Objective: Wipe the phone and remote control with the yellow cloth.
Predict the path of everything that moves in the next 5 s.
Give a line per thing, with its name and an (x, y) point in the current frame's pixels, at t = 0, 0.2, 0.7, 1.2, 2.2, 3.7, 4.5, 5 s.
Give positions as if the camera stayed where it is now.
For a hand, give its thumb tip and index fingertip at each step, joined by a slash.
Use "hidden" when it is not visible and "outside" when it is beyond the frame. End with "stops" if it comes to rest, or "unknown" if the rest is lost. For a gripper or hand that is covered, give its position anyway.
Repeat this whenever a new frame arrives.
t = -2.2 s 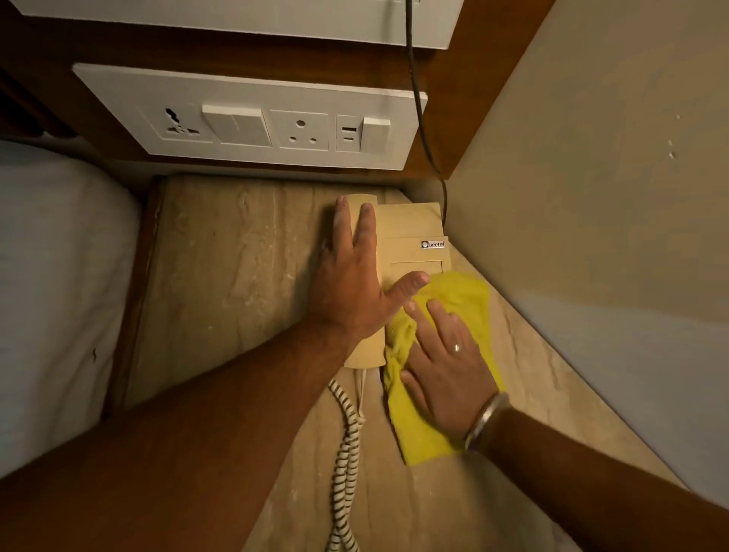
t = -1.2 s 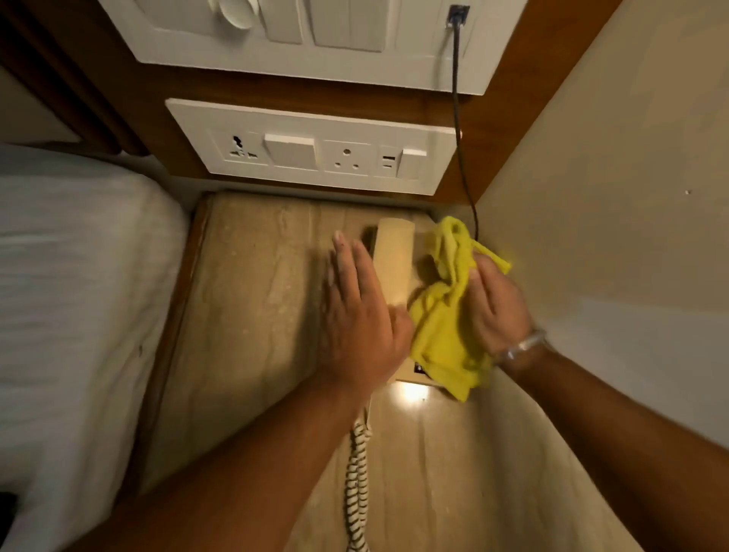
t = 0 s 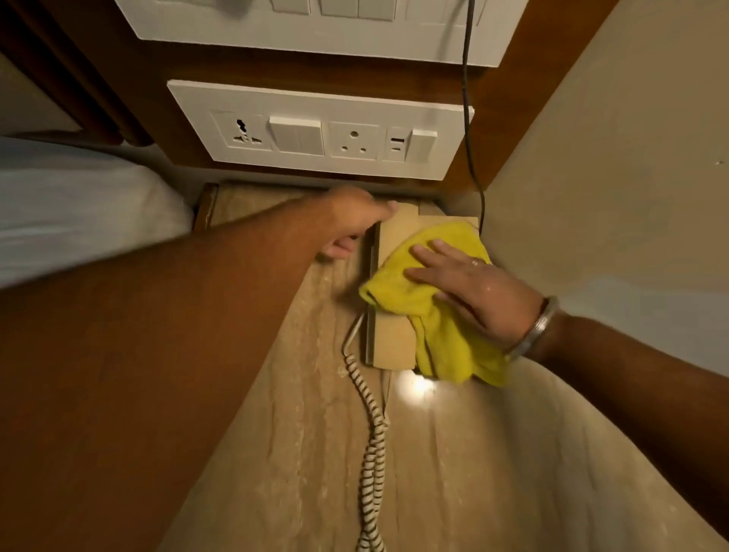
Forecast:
yellow cloth: (439, 302) (411, 295) (425, 344) (439, 276) (455, 286) (157, 391) (355, 328) (308, 381)
black remote control: hidden hidden hidden hidden hidden (78, 398) (272, 325) (269, 301)
beige corded telephone: (416, 290) (416, 290) (423, 265) (420, 282) (435, 306) (415, 286) stops
left hand: (396, 201)/(378, 211) (403, 221)/(384, 221) (407, 215)/(397, 206) (410, 249)/(381, 213) (416, 279)/(403, 231) (149, 323)/(217, 367) (281, 269)/(331, 286) (261, 250)/(307, 271)
right hand: (428, 290)/(402, 271) (387, 332)/(369, 311) (401, 360)/(371, 339) (426, 254)/(433, 220) (440, 254)/(444, 224) (189, 331)/(163, 322) (331, 277)/(340, 251) (320, 358)/(320, 325)

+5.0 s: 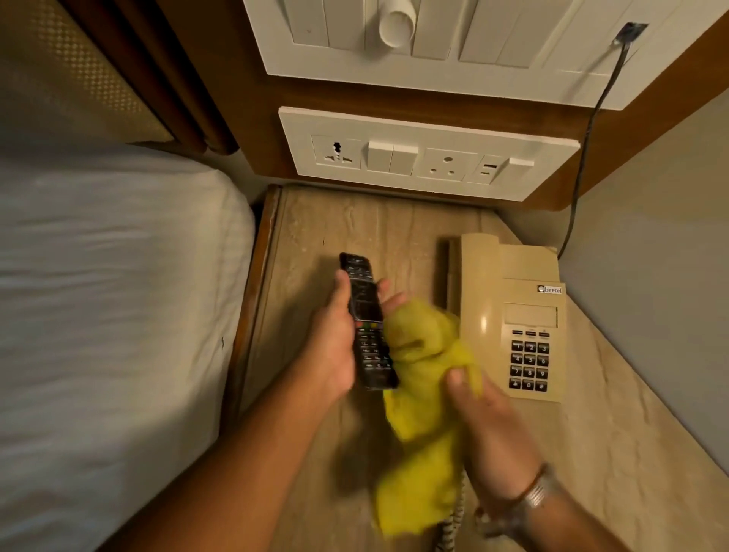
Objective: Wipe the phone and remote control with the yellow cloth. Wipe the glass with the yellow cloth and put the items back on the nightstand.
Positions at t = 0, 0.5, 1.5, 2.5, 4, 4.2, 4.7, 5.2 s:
yellow cloth: (424, 410) (380, 294) (460, 442) (212, 503) hidden hidden hidden hidden
black remote control: (368, 322) (342, 250) (387, 290) (404, 290) stops
left hand: (348, 265)/(381, 282) (345, 271)/(383, 277) (387, 237)/(401, 256) outside unknown
right hand: (443, 393)/(424, 351) (351, 343)/(360, 292) (491, 428)/(466, 392) (249, 478)/(221, 462) unknown

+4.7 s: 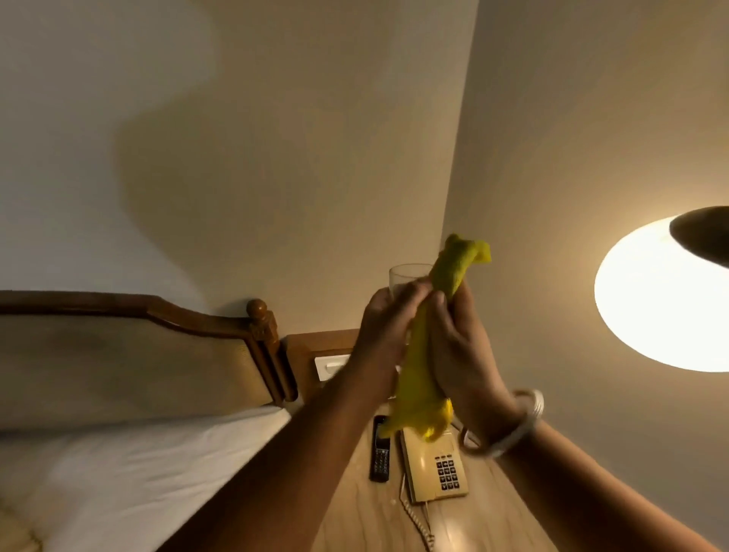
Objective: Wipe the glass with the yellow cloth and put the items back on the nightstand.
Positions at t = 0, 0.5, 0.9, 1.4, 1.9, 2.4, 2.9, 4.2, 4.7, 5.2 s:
yellow cloth: (426, 347) (380, 336) (348, 347) (359, 324) (352, 404) (412, 482) (411, 525) outside outside hidden
clear drinking glass: (410, 307) (359, 317) (338, 313) (348, 321) (327, 345) (326, 419) (335, 426) hidden hidden hidden
left hand: (429, 278)/(425, 291) (349, 271)/(374, 266) (325, 278)/(354, 286) (334, 294)/(374, 305) (328, 316)/(337, 328) (342, 424)/(323, 411) (352, 507)/(340, 488) outside outside outside
right hand: (420, 303)/(432, 264) (379, 298)/(384, 267) (353, 306)/(359, 280) (365, 298)/(358, 278) (356, 364)/(348, 359) (420, 480)/(413, 464) (418, 509)/(414, 499) outside outside outside

